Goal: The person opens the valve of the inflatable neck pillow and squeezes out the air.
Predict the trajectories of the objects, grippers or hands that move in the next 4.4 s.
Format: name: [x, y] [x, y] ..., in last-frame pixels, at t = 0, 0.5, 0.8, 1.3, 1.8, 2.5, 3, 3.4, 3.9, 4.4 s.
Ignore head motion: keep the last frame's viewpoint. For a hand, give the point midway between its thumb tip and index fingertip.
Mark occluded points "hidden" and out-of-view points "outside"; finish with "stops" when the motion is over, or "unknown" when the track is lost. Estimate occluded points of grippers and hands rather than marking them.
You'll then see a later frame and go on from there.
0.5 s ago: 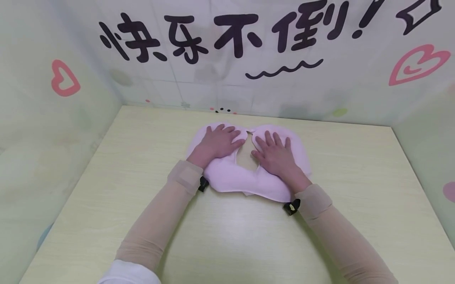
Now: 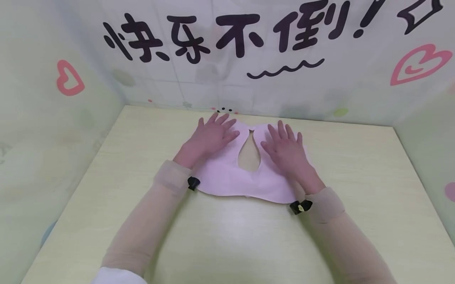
right hand: [259, 134] [265, 128] [258, 139] [255, 147] [254, 150] unknown

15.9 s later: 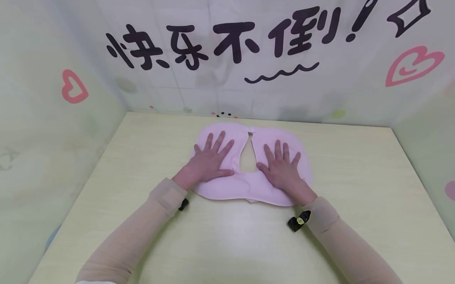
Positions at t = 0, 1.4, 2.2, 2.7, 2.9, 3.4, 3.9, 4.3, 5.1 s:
left hand: [227, 156] [234, 138] [234, 141] [231, 174] [231, 178] unknown
right hand: [256, 154] [255, 141] unknown

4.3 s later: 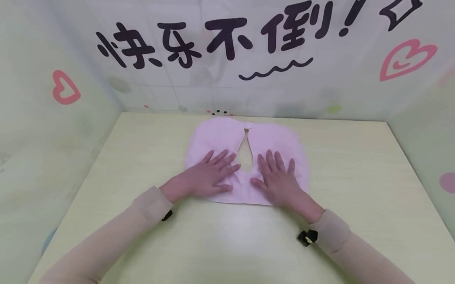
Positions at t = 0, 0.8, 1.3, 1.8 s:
left hand: [230, 174] [181, 134] [184, 144] [188, 139]
right hand: [250, 167] [305, 138] [293, 147] [297, 141]

